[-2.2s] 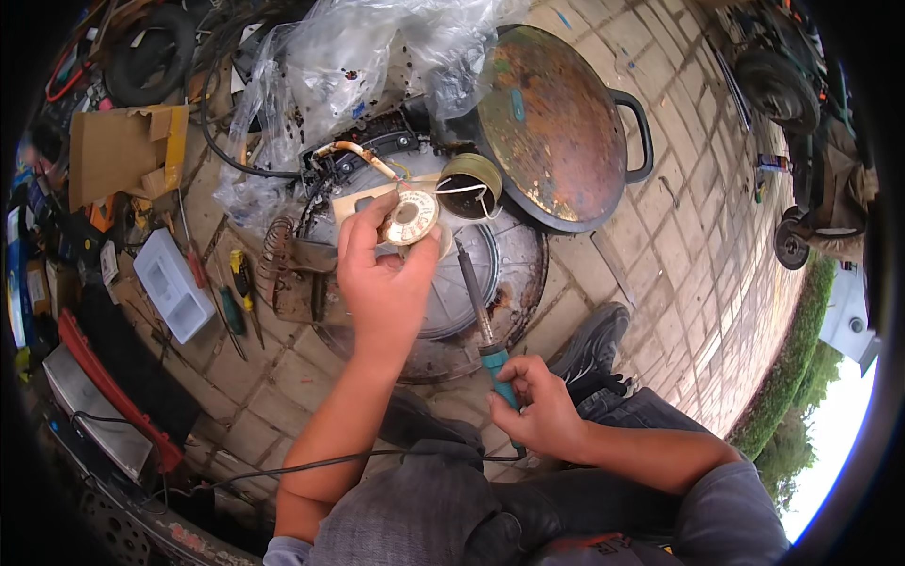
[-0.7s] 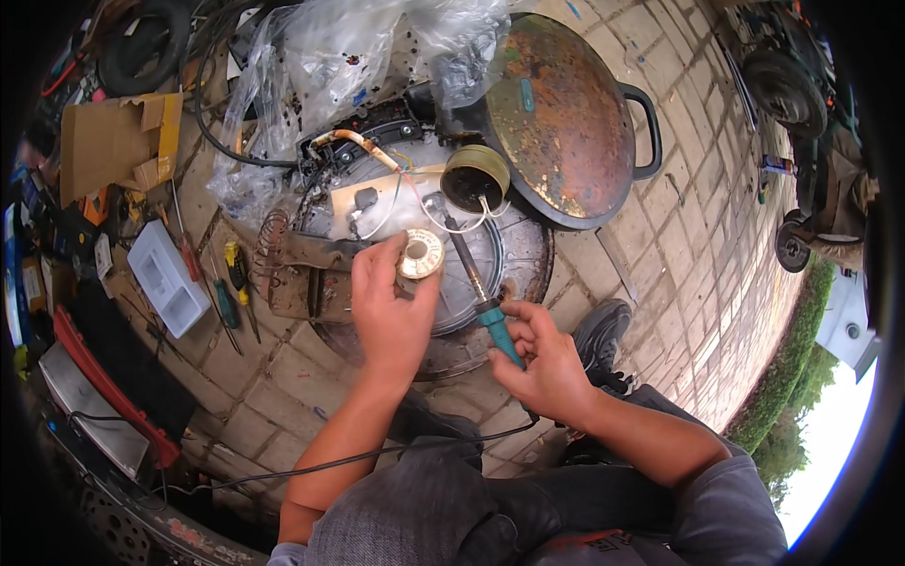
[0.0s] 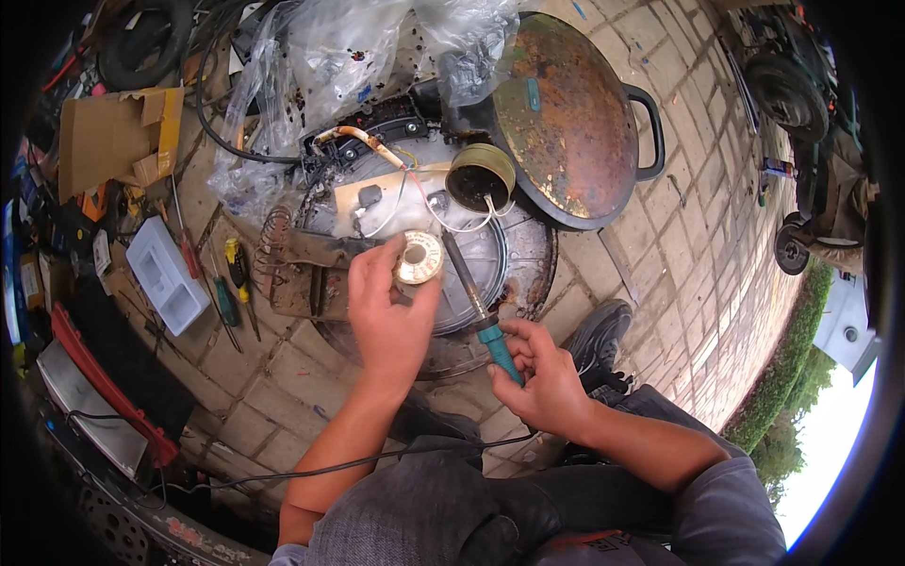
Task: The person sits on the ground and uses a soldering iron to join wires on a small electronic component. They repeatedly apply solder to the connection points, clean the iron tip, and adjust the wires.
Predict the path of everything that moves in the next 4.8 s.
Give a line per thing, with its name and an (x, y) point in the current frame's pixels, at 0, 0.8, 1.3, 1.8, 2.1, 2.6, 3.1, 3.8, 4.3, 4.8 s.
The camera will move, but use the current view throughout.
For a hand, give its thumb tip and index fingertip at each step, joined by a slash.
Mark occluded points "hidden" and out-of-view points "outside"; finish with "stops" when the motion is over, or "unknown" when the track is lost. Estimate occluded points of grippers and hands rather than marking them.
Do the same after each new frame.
white solder wire spool: (417, 260) (416, 260) (418, 260) (420, 253) (420, 255) (423, 254) (412, 292) (295, 370) (282, 365) (284, 364)
teal-handled soldering iron: (488, 330) (489, 312) stops
left hand: (431, 278)/(403, 238) (431, 279)/(402, 238) (431, 276)/(403, 237) (433, 271)/(408, 233) (433, 274)/(406, 233) (431, 270)/(410, 234) (424, 307)/(392, 265) (307, 374)/(256, 351) (298, 364)/(256, 359) (368, 396)/(363, 394)

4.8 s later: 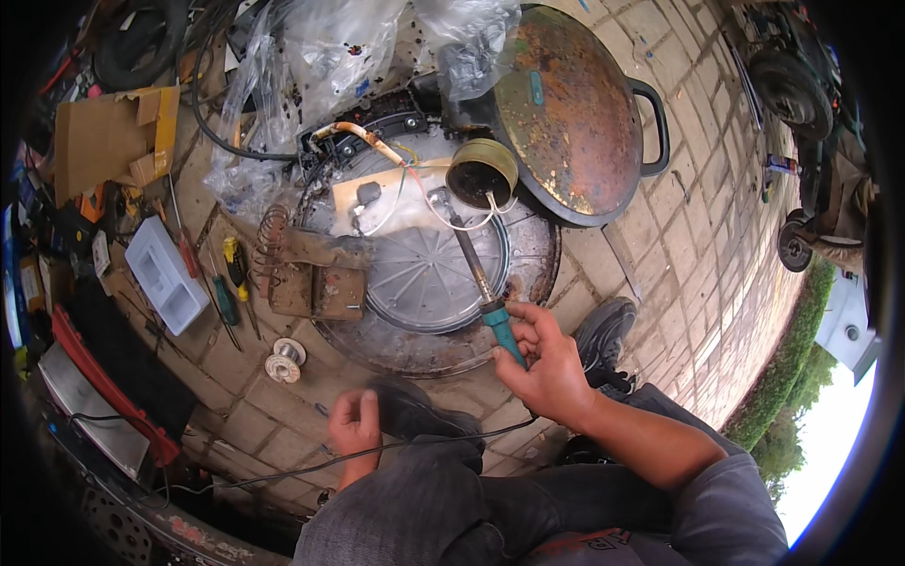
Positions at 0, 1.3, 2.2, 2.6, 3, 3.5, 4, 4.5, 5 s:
left hand: (369, 394)/(364, 392) (393, 381)/(408, 396) stops

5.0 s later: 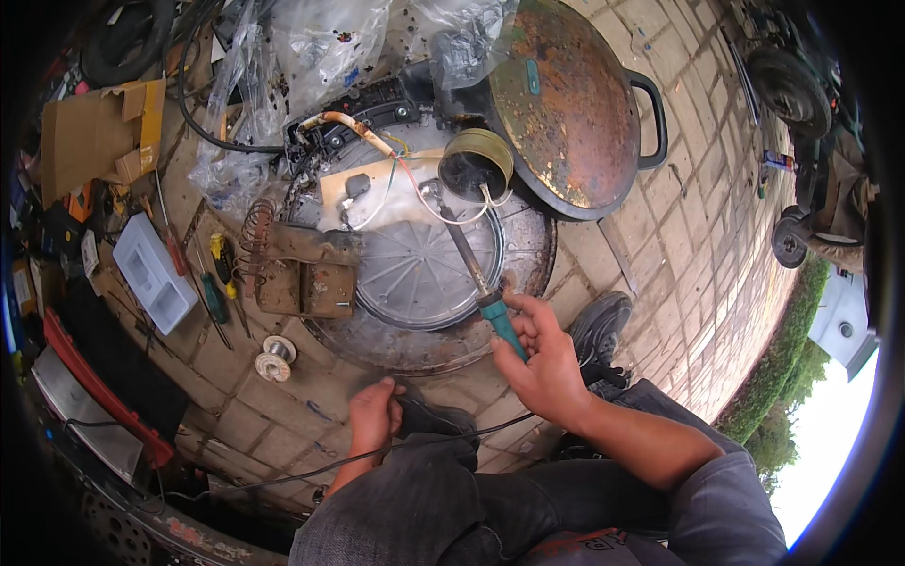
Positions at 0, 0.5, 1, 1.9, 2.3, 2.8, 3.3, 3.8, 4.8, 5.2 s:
teal-handled soldering iron: (489, 304) (490, 304) (491, 304) (492, 304) (493, 309) (493, 308) (495, 304) (496, 305) (495, 306) (490, 341)
right hand: (496, 344)/(509, 299) (496, 346)/(509, 300) (496, 346)/(509, 301) (496, 343)/(511, 298) (499, 347)/(511, 305) (497, 345)/(504, 309) (508, 329)/(489, 325) (505, 330)/(497, 339) (506, 329)/(489, 325) (498, 366)/(485, 349)

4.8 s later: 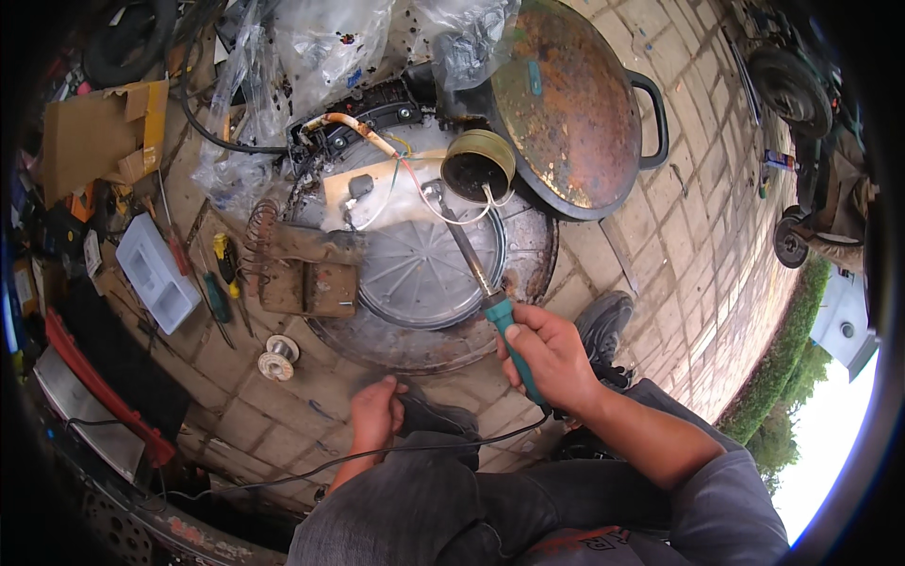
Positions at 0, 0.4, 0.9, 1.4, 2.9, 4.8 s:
teal-handled soldering iron: (496, 306) (492, 341) (391, 374) (302, 411) (265, 337) (265, 337)
small round tin can: (478, 164) (478, 164) (478, 164) (478, 164) (477, 156) (265, 399)
left hand: (389, 377)/(404, 391) (390, 375)/(405, 390) (400, 376)/(413, 382) (344, 423)/(356, 419) (378, 437)/(368, 422) (354, 457)/(357, 439)
right hand: (508, 328)/(491, 324) (500, 365)/(486, 348) (407, 399)/(398, 357) (308, 438)/(320, 410) (515, 165)/(437, 136) (620, 342)/(626, 335)

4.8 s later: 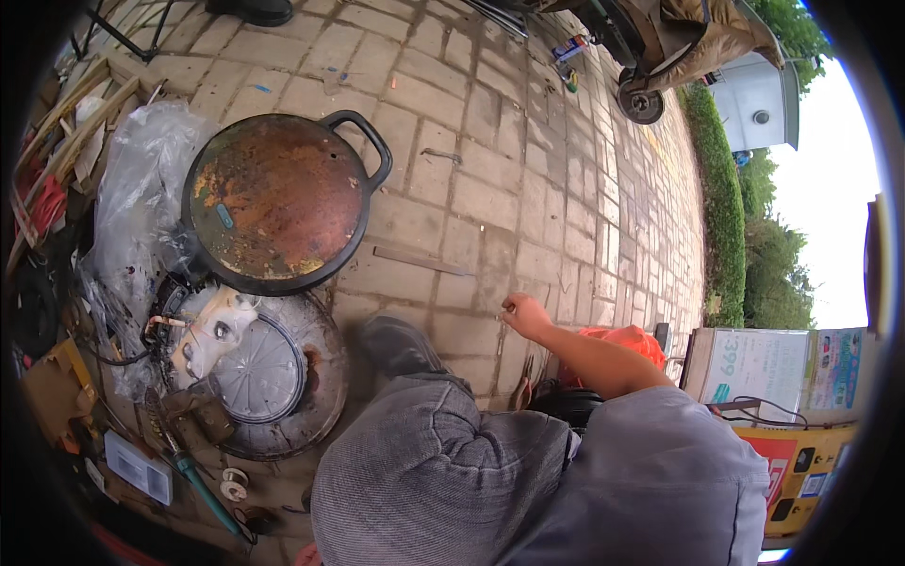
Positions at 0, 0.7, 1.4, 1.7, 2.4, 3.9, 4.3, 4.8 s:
flat metal file: (421, 262) (411, 273) (292, 319) (274, 328) (261, 325) (258, 327) (262, 321) (258, 317)
left hand: (320, 531)/(323, 518) (365, 560)/(348, 543) (260, 362)/(233, 343) (259, 358)/(233, 345) (282, 341)/(278, 335) (275, 327)/(292, 336) (269, 320)/(287, 327) (270, 315)/(286, 317)
right hand: (502, 317)/(506, 306) (449, 286)/(441, 274) (339, 322)/(302, 308) (323, 334)/(286, 324) (317, 335)/(279, 320) (322, 336)/(283, 322) (318, 312)/(278, 311) (313, 301)/(274, 306)

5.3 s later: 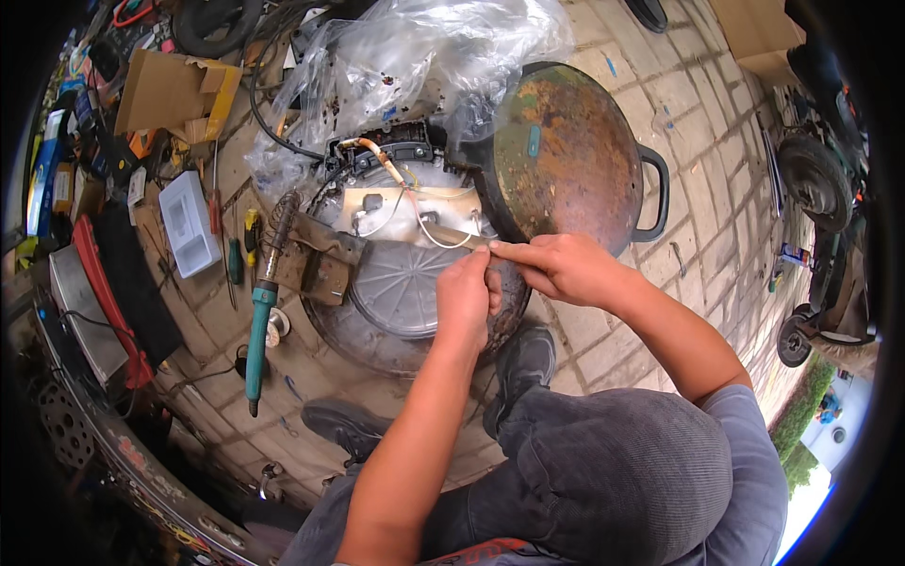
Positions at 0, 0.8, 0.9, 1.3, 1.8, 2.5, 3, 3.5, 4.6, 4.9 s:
flat metal file: (467, 239) (476, 244) (468, 238) (477, 239) (471, 237) (485, 269) (463, 292) (453, 286) (448, 238) (447, 235)
left hand: (481, 247)/(499, 259) (468, 283)/(486, 292) (467, 282)/(486, 289) (440, 268)/(457, 273) (432, 268)/(450, 271) (405, 273)/(426, 274) (390, 258)/(402, 252) (416, 265)/(418, 257) (463, 289)/(455, 255) (463, 291)/(454, 258)
right hand: (527, 273)/(496, 248) (541, 270)/(509, 249) (531, 264)/(499, 244) (541, 263)/(510, 243) (532, 258)/(499, 239) (539, 309)/(515, 274) (498, 324)/(480, 298) (491, 335)/(472, 290) (472, 318)/(470, 268) (469, 318)/(468, 267)

